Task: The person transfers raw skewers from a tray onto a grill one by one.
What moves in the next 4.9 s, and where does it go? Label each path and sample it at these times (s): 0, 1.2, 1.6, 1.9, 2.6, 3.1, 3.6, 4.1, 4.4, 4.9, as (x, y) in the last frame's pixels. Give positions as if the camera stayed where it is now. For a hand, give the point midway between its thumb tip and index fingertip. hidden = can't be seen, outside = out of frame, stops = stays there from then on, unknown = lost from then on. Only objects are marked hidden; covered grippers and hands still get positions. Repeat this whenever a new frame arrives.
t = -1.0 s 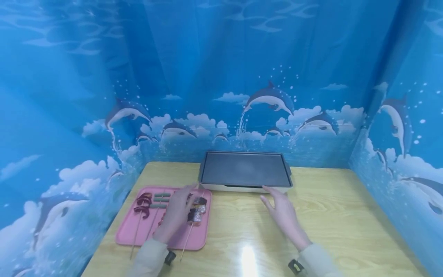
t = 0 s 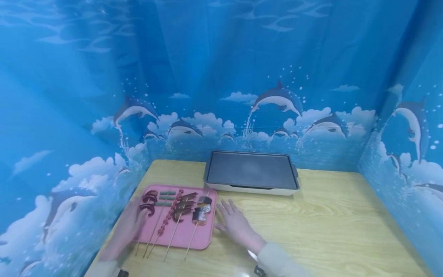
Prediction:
pink tray: (171, 216) (178, 217) (182, 217) (185, 218) (194, 219) (202, 220) (211, 221) (221, 222) (225, 223) (236, 223)
dark red octopus skewer: (146, 212) (154, 212) (158, 213) (160, 213) (168, 215) (176, 215) (185, 216) (193, 216) (197, 217) (207, 217)
green vegetable skewer: (164, 205) (171, 205) (174, 206) (177, 206) (184, 208) (192, 208) (201, 209) (209, 209) (213, 210) (223, 210)
thin red meat skewer: (169, 217) (175, 218) (180, 219) (183, 220) (192, 221) (200, 221) (209, 222) (217, 223) (222, 223) (232, 224)
shrimp skewer: (180, 214) (188, 214) (192, 215) (195, 216) (204, 217) (212, 217) (221, 219) (230, 219) (234, 220) (244, 220)
silver fish chunk skewer: (199, 215) (207, 215) (212, 216) (215, 217) (224, 217) (232, 219) (240, 219) (249, 220) (254, 221) (264, 221)
left hand: (143, 201) (141, 214) (143, 214) (145, 215) (153, 217) (161, 219) (170, 219) (179, 219) (183, 219) (193, 221)
right hand: (215, 215) (217, 222) (221, 221) (224, 223) (233, 223) (242, 224) (252, 224) (261, 225) (265, 225) (276, 227)

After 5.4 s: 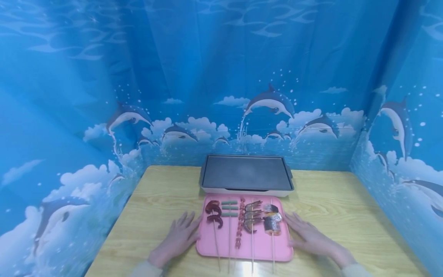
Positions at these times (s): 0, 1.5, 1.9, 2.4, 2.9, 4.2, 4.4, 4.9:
dark red octopus skewer: (214, 222) (217, 223) (216, 222) (215, 193) (214, 177) (212, 174) stops
left hand: (201, 226) (221, 240) (217, 243) (214, 211) (214, 191) (206, 186) (207, 187) (225, 220)

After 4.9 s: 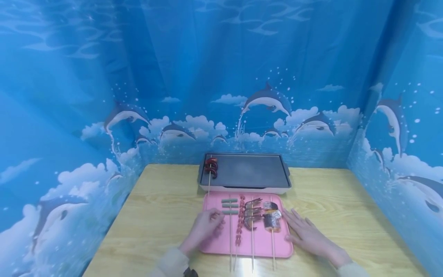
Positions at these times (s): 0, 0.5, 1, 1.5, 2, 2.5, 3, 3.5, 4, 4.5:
green vegetable skewer: (230, 212) (231, 212) (230, 205) (229, 182) (228, 166) stops
left hand: (223, 217) (233, 233) (231, 228) (229, 202) (228, 183) (227, 182) (226, 184) (224, 178) (227, 195) (231, 242)

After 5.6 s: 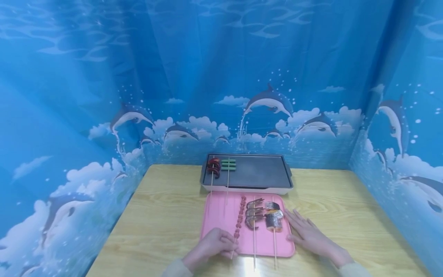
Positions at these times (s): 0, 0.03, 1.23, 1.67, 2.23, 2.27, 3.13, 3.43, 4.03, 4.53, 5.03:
thin red meat skewer: (239, 221) (239, 221) (242, 169) (240, 172) stops
left hand: (237, 247) (237, 247) (242, 188) (241, 191) (237, 185) (235, 184) (204, 199) (207, 211) stops
right hand: (285, 224) (285, 224) (284, 224) (284, 223) (284, 224) (284, 224) (284, 224) (283, 218) (268, 214) (252, 238) (251, 241)

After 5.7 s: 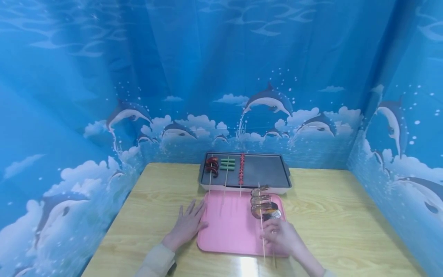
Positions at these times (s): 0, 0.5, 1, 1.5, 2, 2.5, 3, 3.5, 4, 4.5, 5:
shrimp skewer: (260, 208) (261, 182) (258, 171) stops
silver fish chunk skewer: (272, 216) (272, 216) (272, 216) (272, 216) (272, 216) (272, 216) (272, 216) (271, 220) (273, 219) (276, 216) (281, 195)
right hand: (260, 232) (261, 203) (257, 189) (255, 185) (257, 181) (269, 198) (274, 234) (269, 242) (272, 241) (279, 242) (282, 216)

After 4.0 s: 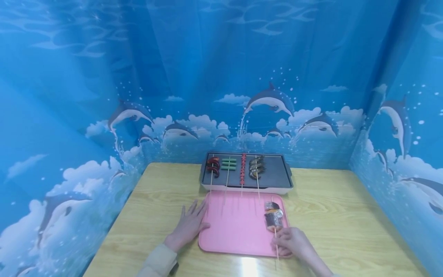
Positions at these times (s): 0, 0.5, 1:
silver fish chunk skewer: (274, 219) (277, 216) (282, 195)
right hand: (274, 242) (280, 243) (283, 217)

